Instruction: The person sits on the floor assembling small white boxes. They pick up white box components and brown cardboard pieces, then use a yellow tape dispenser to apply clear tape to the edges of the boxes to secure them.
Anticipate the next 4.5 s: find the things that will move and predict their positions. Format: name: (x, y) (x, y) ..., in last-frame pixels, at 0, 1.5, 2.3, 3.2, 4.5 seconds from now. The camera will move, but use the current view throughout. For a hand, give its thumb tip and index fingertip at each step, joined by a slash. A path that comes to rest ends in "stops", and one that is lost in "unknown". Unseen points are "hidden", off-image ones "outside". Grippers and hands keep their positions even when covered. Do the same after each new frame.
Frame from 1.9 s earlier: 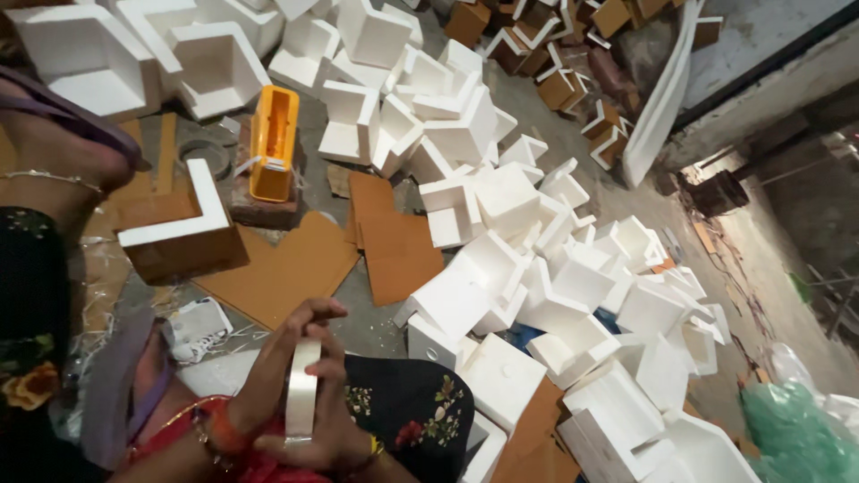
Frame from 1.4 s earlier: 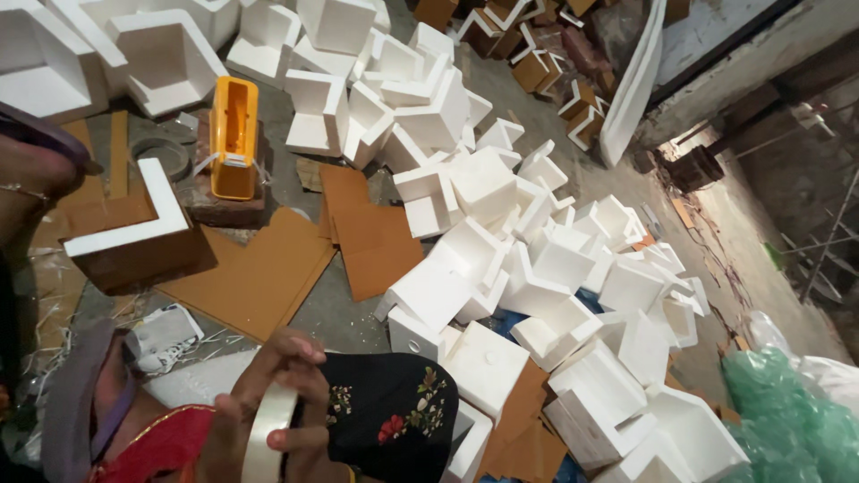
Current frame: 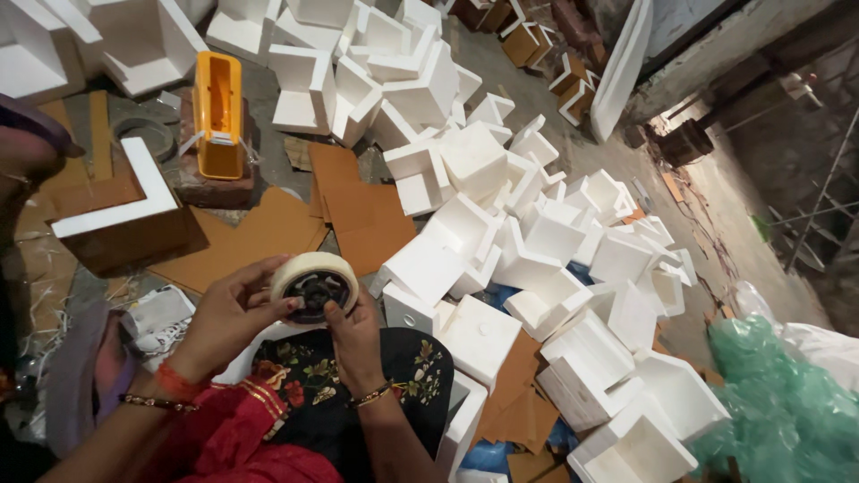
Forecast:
clear tape roll: (315, 287) (289, 321) (297, 294) (247, 73) (242, 78)
cardboard-covered foam corner: (121, 208) (121, 208) (121, 208) (121, 208) (171, 191)
left hand: (291, 306)/(291, 260) (281, 313)/(282, 283) (282, 304)/(285, 260) (146, 243)/(153, 241) (133, 224)/(118, 194)
right hand: (327, 302)/(330, 276) (304, 311)/(299, 292) (313, 318)/(318, 288) (246, 91)/(262, 49) (273, 117)/(289, 82)

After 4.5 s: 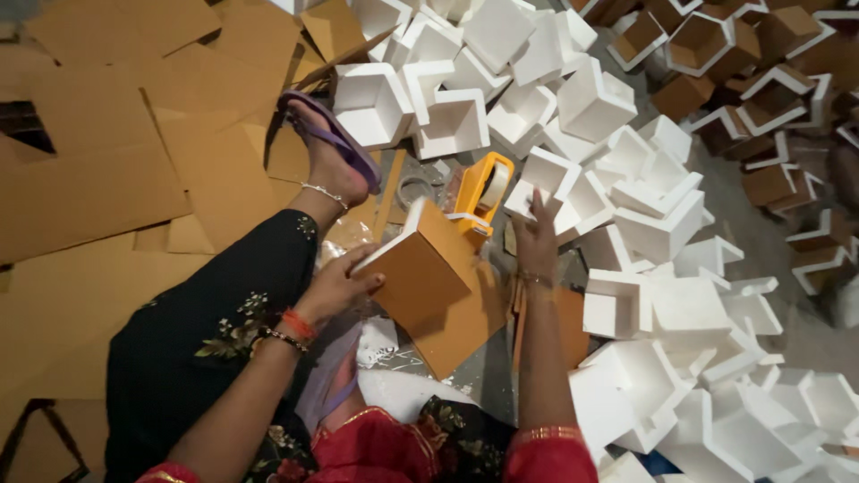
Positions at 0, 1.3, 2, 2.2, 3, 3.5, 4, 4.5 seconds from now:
clear tape roll: (494, 185) (495, 188) (489, 188) (493, 185) (489, 182) (473, 189) stops
cardboard-covered foam corner: (416, 262) (395, 300) (393, 307) (397, 312) (404, 314) (400, 312) (401, 319) (444, 298)
left hand: (384, 278)/(381, 251) (378, 269)/(376, 253) (377, 274)/(376, 260) (380, 278)/(378, 263) (396, 284)/(390, 262) (394, 284)/(389, 262) (396, 289)/(391, 265) (453, 250)/(447, 244)
right hand: (506, 221)/(529, 195) (525, 194)/(505, 173) (486, 203)/(498, 180) (490, 197)/(496, 188) (499, 199)/(501, 192) (489, 214)/(491, 218) (495, 222)/(490, 228) (469, 278)/(466, 293)

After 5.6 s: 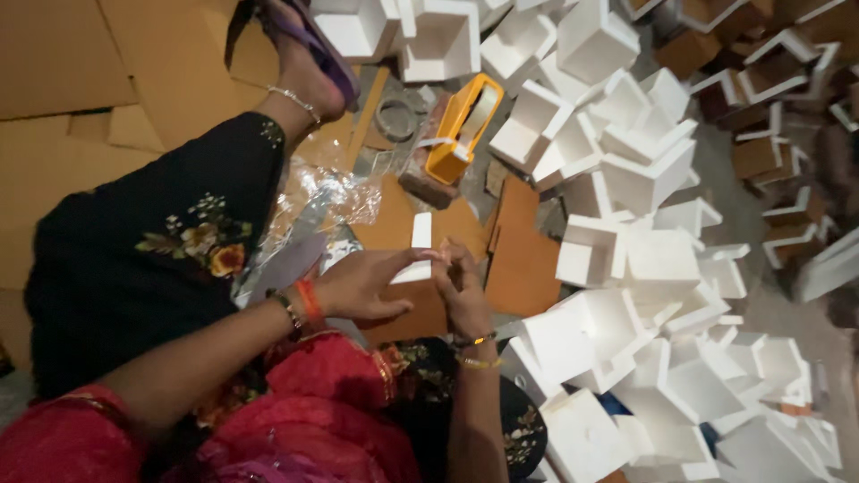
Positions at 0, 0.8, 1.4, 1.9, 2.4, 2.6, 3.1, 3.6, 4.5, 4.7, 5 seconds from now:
white foam corner piece: (569, 152) (569, 152) (592, 130) (422, 270) (417, 274) (428, 265) (422, 262) (387, 294) (428, 253) (424, 253) (396, 270)
tan notched cardboard piece: (396, 225) (396, 225) (396, 225) (367, 238) (470, 275) (502, 266) (490, 250) (331, 235) (413, 250) (409, 248) (417, 248)
orange-brown L-shaped cardboard piece: (521, 255) (521, 255) (521, 255) (521, 255) (521, 255) (521, 255) (527, 241) (411, 244) (410, 278) (412, 273) (375, 292)
left hand: (409, 306)/(438, 256) (378, 291)/(379, 283) (383, 282)/(381, 274) (354, 206)/(353, 184) (419, 239)/(412, 213) (418, 244)/(425, 210) (409, 243)/(412, 217) (424, 240)/(425, 221) (423, 245)/(423, 216) (399, 257)/(414, 216) (378, 268)/(386, 226)
right hand: (449, 259)/(446, 251) (638, 131)/(652, 117) (605, 175)/(624, 159) (466, 281)/(468, 249) (453, 281)/(450, 252) (470, 266)/(486, 247) (518, 282)/(526, 272) (413, 296)/(406, 272) (363, 317)/(388, 272) (373, 309)/(380, 287) (521, 258)/(517, 248)

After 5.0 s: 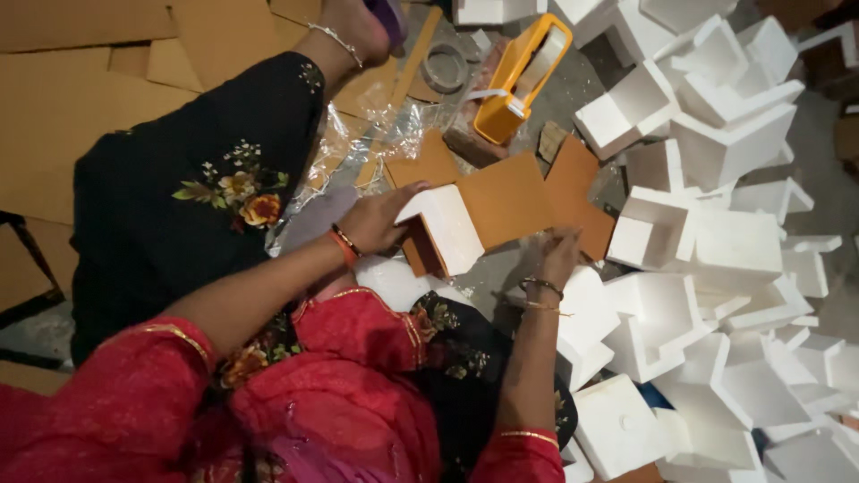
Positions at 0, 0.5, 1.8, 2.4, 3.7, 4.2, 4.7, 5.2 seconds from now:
white foam corner piece: (440, 228) (435, 164) (466, 152) (455, 181) (472, 155) (469, 166) (460, 153) (472, 157)
tan notched cardboard piece: (503, 201) (452, 169) hidden (463, 159) hidden hidden (456, 117) hidden
orange-brown L-shaped cardboard piece: (421, 250) (423, 184) (450, 181) (437, 204) (442, 196) (443, 198) (454, 180) (440, 189)
left hand: (417, 224)/(430, 180) (431, 182)/(434, 126) (430, 160)/(465, 141) (415, 164)/(449, 153) (449, 157)/(471, 138) (444, 164)/(473, 150) (424, 155)/(426, 129) (464, 158)/(475, 140)
right hand: (569, 228)/(565, 217) (479, 165)/(463, 171) (500, 132)/(495, 133) (486, 194)/(479, 189) (466, 175)/(481, 177) (489, 152)/(496, 152) (477, 199)/(485, 192) (538, 110)/(531, 111)

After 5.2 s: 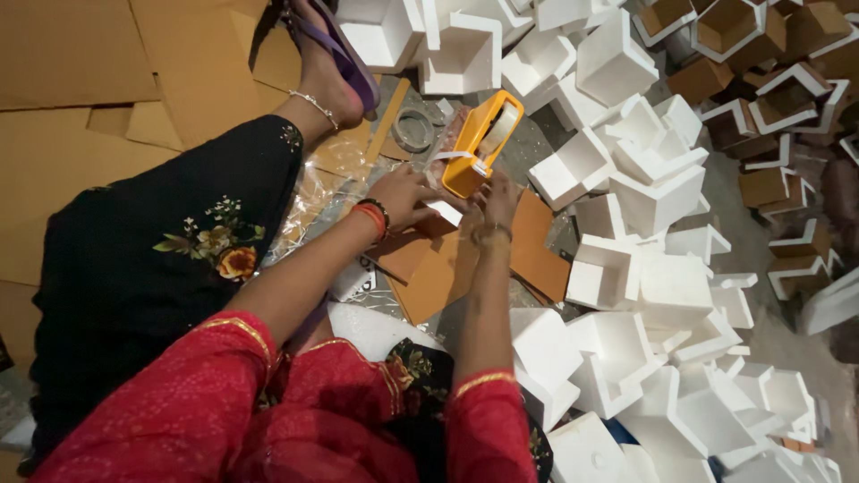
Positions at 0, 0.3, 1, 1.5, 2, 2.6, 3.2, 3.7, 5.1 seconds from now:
white foam corner piece: (442, 215) (442, 210) (442, 221) (460, 268) (415, 250) (442, 236) (445, 241) (454, 279) hidden
white foam corner piece: (569, 169) (569, 169) (569, 169) (569, 169) (569, 169) (569, 169) (569, 169) (569, 169) (478, 273)
tan notched cardboard piece: hidden hidden hidden hidden (429, 265) (449, 249) (448, 264) (429, 320) hidden
orange-brown L-shaped cardboard piece: (413, 243) (415, 242) (413, 251) (445, 295) hidden hidden hidden hidden hidden
tan notched cardboard piece: (436, 279) (436, 279) (436, 279) (436, 279) (436, 279) (436, 279) (436, 279) (436, 279) (404, 253)
left hand: (435, 215)/(444, 200) (437, 213)/(444, 197) (421, 220)/(446, 206) (421, 254)/(440, 238) (423, 230)/(416, 206) (454, 222)/(449, 205) (458, 236)/(466, 202) (427, 325)/(487, 280) (396, 243)/(389, 213)
right hand: (497, 172)/(491, 172) (474, 205)/(465, 218) (463, 190)/(459, 191) (468, 257)/(461, 242) (504, 182)/(498, 185) (460, 229)/(481, 218) (487, 187)/(484, 191) (476, 265)/(473, 249) (500, 289)/(539, 262)

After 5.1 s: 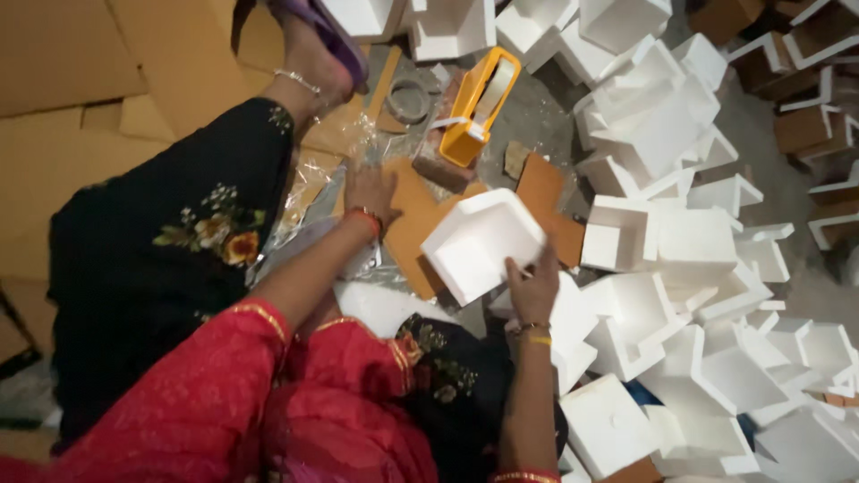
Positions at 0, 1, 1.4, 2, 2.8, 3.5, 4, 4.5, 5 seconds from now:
white foam corner piece: (483, 244) (439, 241) (432, 244) (402, 260) (451, 226) (411, 209) (433, 192) (436, 185) (434, 180)
tan notched cardboard piece: (409, 225) (478, 205) (482, 214) (374, 187) (483, 218) (429, 203) hidden hidden hidden
orange-brown L-shaped cardboard piece: (548, 204) (548, 204) (551, 214) (444, 242) (430, 264) (383, 242) (397, 216) stops
left hand: (401, 215)/(391, 185) (432, 224)/(450, 191) (423, 227)/(445, 190) (427, 224)/(434, 186) (432, 224)/(442, 193) (384, 215)/(385, 169) (428, 187)/(432, 171) (431, 187)/(438, 166) (410, 177)/(439, 164)
right hand: (510, 258)/(551, 227) (484, 240)/(496, 217) (500, 248)/(523, 214) (455, 279)/(459, 245) (437, 274)/(440, 267) (461, 208)/(447, 213) (514, 131)/(508, 137) (440, 201)/(441, 228) (468, 146)/(468, 151)

